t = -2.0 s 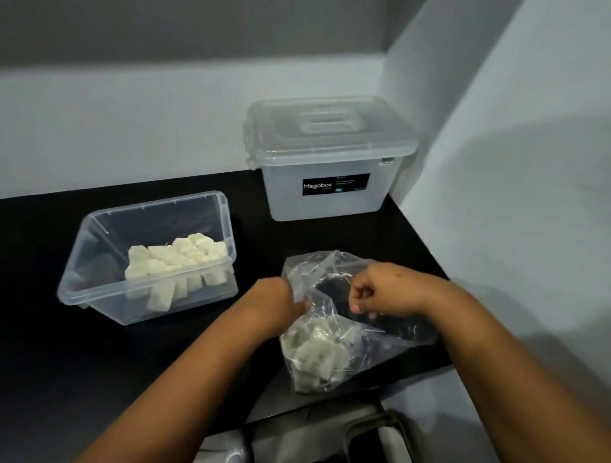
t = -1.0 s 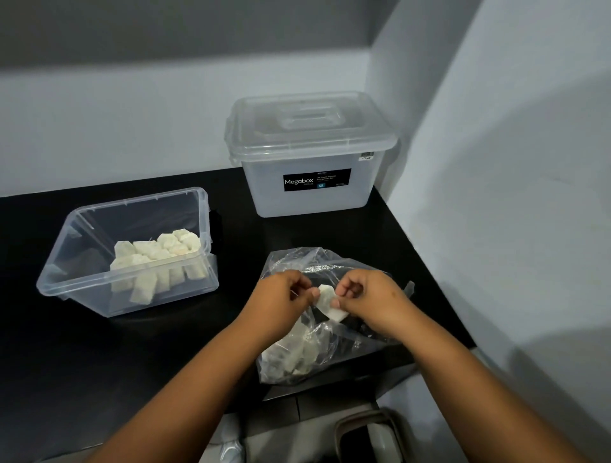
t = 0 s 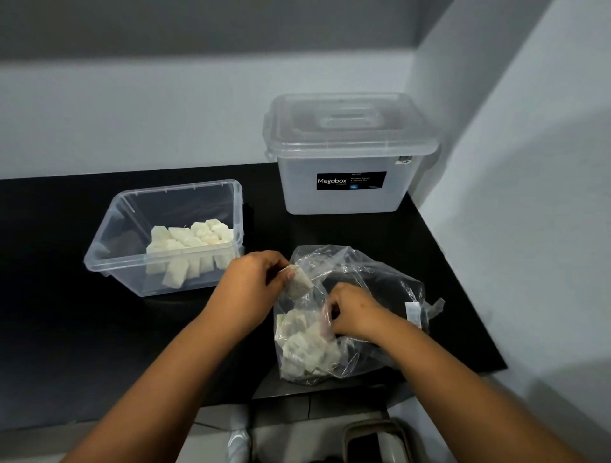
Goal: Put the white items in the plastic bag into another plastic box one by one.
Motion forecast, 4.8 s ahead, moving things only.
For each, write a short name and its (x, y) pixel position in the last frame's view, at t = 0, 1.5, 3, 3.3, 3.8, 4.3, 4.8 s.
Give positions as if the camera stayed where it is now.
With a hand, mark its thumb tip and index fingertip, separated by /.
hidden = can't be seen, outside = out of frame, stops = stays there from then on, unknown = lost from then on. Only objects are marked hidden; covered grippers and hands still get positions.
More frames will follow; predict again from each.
clear plastic bag: (346, 313) (331, 320) (331, 320) (331, 320) (331, 320) (331, 320) (343, 319)
white tea bag: (297, 282) (151, 197) (221, 248) (228, 252) hidden hidden hidden
left hand: (294, 268)/(296, 270) (152, 186)/(154, 183) (220, 240)/(223, 239) (225, 244)/(225, 242) (241, 191)/(238, 198) (295, 312)/(279, 311) (286, 325)/(291, 315)
right hand: (327, 332)/(325, 322) (187, 186)/(180, 186) (217, 185)/(225, 188) (233, 192)/(243, 197) (272, 218)/(281, 222) (354, 314)/(351, 321) (322, 325)/(313, 314)

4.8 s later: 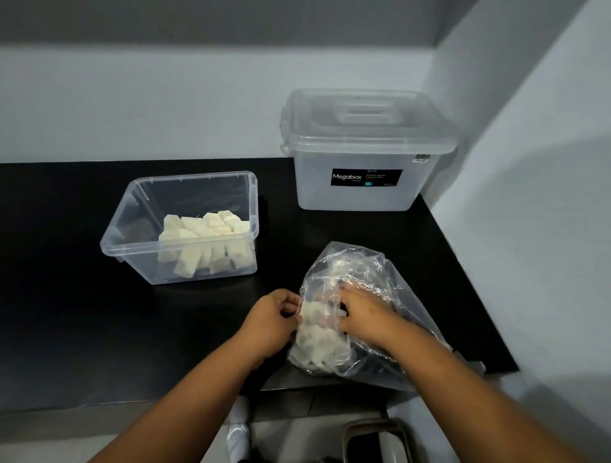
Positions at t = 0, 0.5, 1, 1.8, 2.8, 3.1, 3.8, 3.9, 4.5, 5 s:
clear plastic bag: (355, 315) (355, 313) (341, 292) (341, 299) stops
white tea bag: hidden (325, 307) (356, 285) (384, 275) (373, 255) (335, 234) (187, 200) (178, 221) hidden hidden
white tea bag: hidden hidden hidden (369, 304) (338, 259) (304, 234) (148, 184) (136, 189) (115, 202) (149, 248)
left hand: (298, 318)/(304, 309) (296, 310)/(299, 301) (288, 287)/(280, 271) (371, 297)/(367, 291) (331, 252)/(334, 254) (297, 224)/(303, 228) (148, 178)/(150, 175) (136, 179)/(137, 177) (122, 195)/(120, 193) (170, 238)/(173, 238)
right hand: (334, 320)/(325, 309) (341, 314)/(338, 308) (363, 295)/(369, 287) (398, 267)/(396, 270) (386, 241)/(382, 244) (343, 218)/(341, 221) (190, 187)/(192, 188) (181, 209)/(180, 208) (162, 233)/(164, 230) (181, 201)/(187, 202)

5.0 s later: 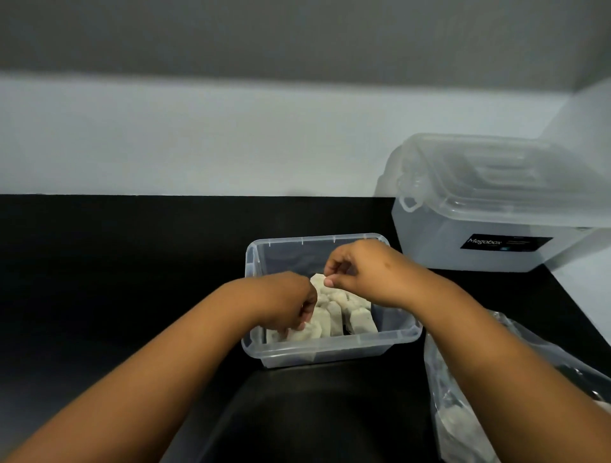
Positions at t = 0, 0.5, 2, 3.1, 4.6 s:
clear plastic bag: (487, 391) (487, 391) (501, 386) (497, 393) (488, 402)
white tea bag: hidden hidden (542, 434) (474, 419) (498, 417)
left hand: (298, 320)/(304, 321) (292, 315)/(289, 318) (500, 459)/(521, 404) (461, 412)/(455, 423) (483, 403)/(478, 414)
right hand: (323, 281)/(325, 279) (351, 283)/(353, 284) (532, 434)/(519, 426) (521, 439)/(531, 451) (563, 401)/(546, 397)

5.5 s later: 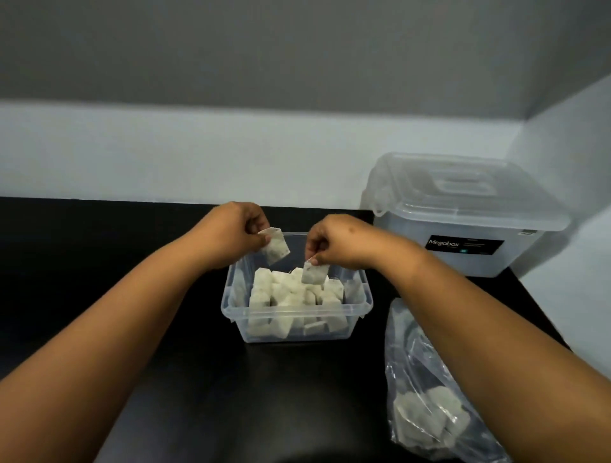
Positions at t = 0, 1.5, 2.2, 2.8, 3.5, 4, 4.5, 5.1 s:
clear plastic bag: (439, 387) (439, 387) (454, 379) (447, 372) (449, 380) stops
white tea bag: hidden hidden hidden (453, 390) (500, 317) (444, 277) (327, 255) (298, 307)
white tea bag: hidden hidden hidden hidden (502, 339) (428, 301) (288, 242) (279, 271)
left hand: (269, 238)/(268, 235) (302, 265)/(306, 251) (446, 457)/(423, 360) (442, 445)/(411, 360) (507, 342)/(500, 331) (431, 309)/(431, 304) (285, 237)/(289, 243) (273, 272)/(284, 256)
right hand: (310, 262)/(307, 260) (324, 278)/(321, 270) (479, 397)/(478, 408) (463, 396)/(465, 394) (511, 329)/(517, 328) (456, 286)/(458, 285) (339, 250)/(340, 252) (305, 301)/(303, 303)

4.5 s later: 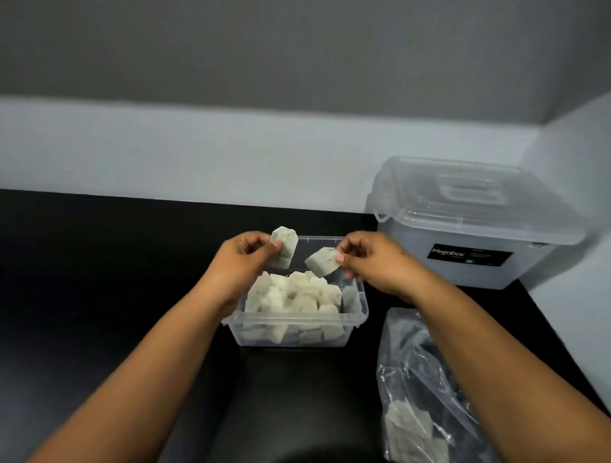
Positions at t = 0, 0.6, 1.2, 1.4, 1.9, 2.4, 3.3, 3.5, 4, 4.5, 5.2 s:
clear plastic bag: (432, 391) (432, 391) (432, 391) (432, 391) (432, 391) (432, 391) (453, 390) (455, 392) (457, 396) (465, 408) (447, 404)
white tea bag: (323, 262) (294, 312) hidden hidden hidden hidden hidden hidden hidden hidden hidden
white tea bag: (283, 247) (275, 275) (270, 314) hidden hidden hidden hidden hidden hidden hidden hidden
white tea bag: hidden hidden hidden hidden hidden hidden hidden hidden (444, 418) (479, 400) (534, 397)
white tea bag: hidden hidden hidden hidden hidden hidden hidden hidden hidden (472, 409) (483, 404)
white tea bag: hidden hidden hidden hidden hidden hidden hidden hidden (440, 446) (462, 433) (462, 433)
left hand: (280, 242)/(284, 248) (268, 276)/(280, 260) (278, 311)/(283, 303) (282, 309)/(281, 301) (370, 243)/(360, 251) (446, 376)/(429, 371) (386, 415)/(385, 404) (386, 412)/(388, 402) (380, 410)/(383, 403) (415, 380)/(400, 349) (484, 387)/(486, 374)
right hand: (336, 256)/(337, 259) (301, 307)/(299, 308) (299, 291)/(310, 287) (299, 290)/(312, 290) (365, 293)/(378, 294) (477, 388)/(479, 395) (412, 422)/(409, 409) (420, 437)/(421, 432) (446, 429)/(442, 416) (485, 387)/(477, 396) (541, 379)/(535, 383)

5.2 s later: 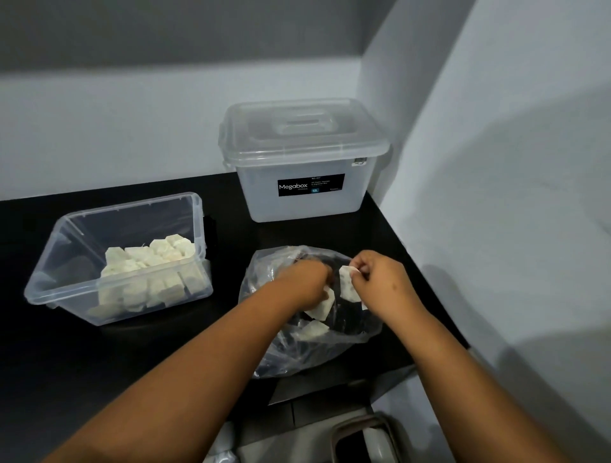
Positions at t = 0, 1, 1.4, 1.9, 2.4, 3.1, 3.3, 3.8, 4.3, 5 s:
white tea bag: (350, 284) (253, 209) (132, 225) (157, 274) hidden hidden hidden hidden hidden hidden
white tea bag: (321, 303) (215, 229) (73, 216) (77, 233) (131, 234) (176, 261) (180, 264) hidden hidden hidden
white tea bag: hidden (309, 299) (309, 299) (309, 299) (309, 299) (309, 299) (309, 299) (309, 299) (310, 305) (323, 300)
left hand: (326, 290)/(333, 280) (224, 221)/(224, 219) (94, 214)/(87, 210) (99, 231)/(98, 226) (151, 233)/(148, 228) (183, 260)/(184, 254) (183, 216)/(182, 209) (292, 245)/(292, 234) (302, 288)/(303, 278) (296, 342)/(307, 334)
right hand: (354, 268)/(350, 272) (255, 194)/(255, 196) (141, 216)/(135, 214) (161, 269)/(155, 269) (173, 221)/(157, 224) (222, 226)/(223, 224) (244, 227)/(247, 229) (319, 290)/(318, 290) (319, 291)/(322, 288) (328, 294)/(331, 295)

